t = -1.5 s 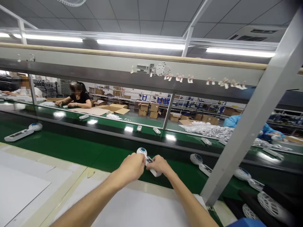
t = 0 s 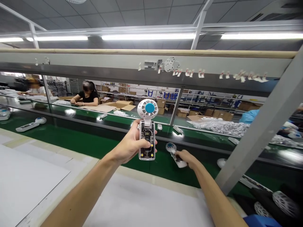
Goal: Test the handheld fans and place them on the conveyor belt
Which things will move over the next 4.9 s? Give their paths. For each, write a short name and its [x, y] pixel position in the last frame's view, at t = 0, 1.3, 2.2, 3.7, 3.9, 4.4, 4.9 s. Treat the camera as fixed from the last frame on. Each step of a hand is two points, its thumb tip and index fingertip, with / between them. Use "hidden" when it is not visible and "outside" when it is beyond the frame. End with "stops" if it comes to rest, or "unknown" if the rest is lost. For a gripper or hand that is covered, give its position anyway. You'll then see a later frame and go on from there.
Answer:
white handheld fan with blue center: hidden hidden hidden [156, 137] [153, 130] [138, 147] [126, 149]
white handheld fan with blue center: [176, 155] hidden hidden hidden hidden [186, 157] [179, 163]
white handheld fan with blue center: [244, 179] [244, 179] [244, 179] [244, 179] [244, 179] [244, 179] [173, 163]
left hand: [154, 144]/[147, 123] [151, 141]/[145, 117] [154, 141]/[147, 121] [143, 134]/[137, 134] [141, 134]/[138, 133] [139, 142]/[136, 141] [150, 150]/[145, 149]
right hand: [173, 150]/[174, 154] [166, 142]/[169, 119] [170, 139]/[169, 119] [200, 130]/[202, 134] [181, 132]/[180, 131] [173, 148]/[176, 147] [172, 147]/[176, 149]

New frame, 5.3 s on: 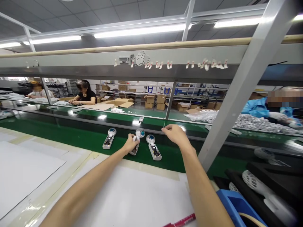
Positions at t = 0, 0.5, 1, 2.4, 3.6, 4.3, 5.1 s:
white handheld fan with blue center: [137, 143] [131, 125] [131, 128] [116, 126] [93, 120] [92, 125] [118, 135]
left hand: [140, 138]/[139, 137] [142, 141]/[141, 126] [138, 143]/[138, 122] [139, 150]/[139, 123] [136, 144]/[136, 121] [135, 131]/[130, 123] unknown
right hand: [162, 129]/[164, 130] [153, 119]/[153, 118] [141, 120]/[148, 100] [141, 122]/[147, 100] [149, 121]/[152, 104] [147, 123]/[148, 110] [167, 139]/[172, 134]

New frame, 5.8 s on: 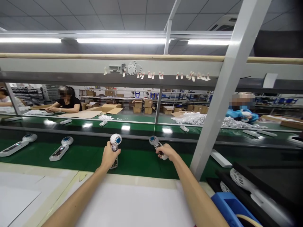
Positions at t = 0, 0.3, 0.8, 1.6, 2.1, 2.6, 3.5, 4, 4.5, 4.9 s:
white handheld fan with blue center: [115, 149] [107, 150] [32, 153] stops
white handheld fan with blue center: [158, 148] hidden [151, 120] [151, 120] [143, 124] [143, 123] [145, 156] [145, 148] [144, 140] [135, 151]
left hand: [120, 149]/[115, 144] [111, 151]/[110, 146] [123, 142]/[125, 138] [130, 160]/[133, 158] [129, 160]/[132, 156] [128, 161]/[131, 157] [128, 160]/[130, 157] [128, 159]/[129, 154] [128, 161]/[131, 157] [136, 162]/[136, 160]
right hand: [155, 146]/[156, 149] [152, 133]/[150, 129] [151, 131]/[155, 111] [149, 134]/[155, 108] [149, 140]/[148, 114] [147, 137]/[149, 112] [138, 140]/[136, 139] unknown

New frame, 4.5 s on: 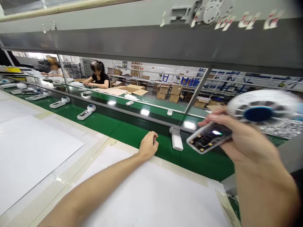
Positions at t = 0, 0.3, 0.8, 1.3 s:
white handheld fan with blue center: [234, 125] [192, 134] [186, 141] [185, 143]
white handheld fan with blue center: [176, 137] [176, 137] [170, 133] [199, 135]
left hand: [154, 142]/[158, 139] [162, 146]/[162, 144] [174, 138]/[168, 131] [166, 132]/[169, 125]
right hand: [203, 117]/[207, 114] [187, 127]/[188, 127] [183, 135]/[182, 137] [185, 122]/[184, 122]

